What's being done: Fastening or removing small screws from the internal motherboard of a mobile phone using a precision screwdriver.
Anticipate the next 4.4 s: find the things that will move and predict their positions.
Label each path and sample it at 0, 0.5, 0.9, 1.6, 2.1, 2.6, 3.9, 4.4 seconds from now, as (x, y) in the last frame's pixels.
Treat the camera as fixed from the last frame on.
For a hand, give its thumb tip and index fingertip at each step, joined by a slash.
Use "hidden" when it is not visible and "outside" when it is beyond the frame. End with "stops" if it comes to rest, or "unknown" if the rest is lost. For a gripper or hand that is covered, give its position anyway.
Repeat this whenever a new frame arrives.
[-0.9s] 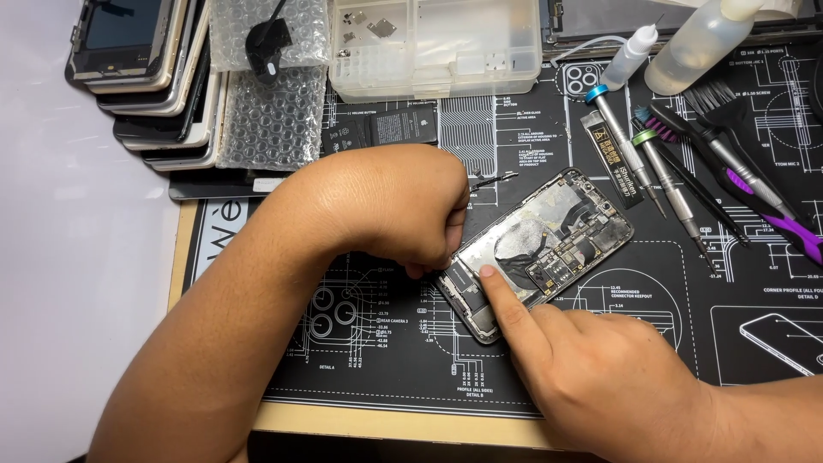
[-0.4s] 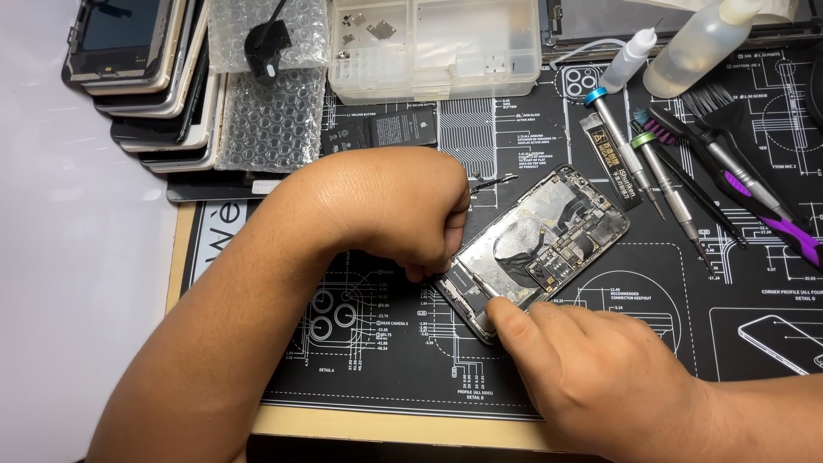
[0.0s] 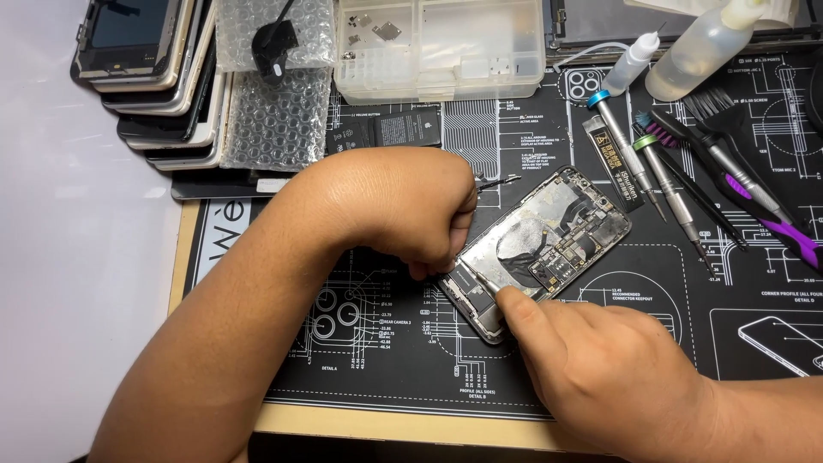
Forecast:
right hand: (544, 342)/(510, 289) (511, 318)/(507, 287) (524, 337)/(503, 296) (518, 335)/(498, 292) (540, 319)/(510, 277) (509, 316)/(504, 283) (537, 316)/(504, 282) (535, 317)/(504, 277)

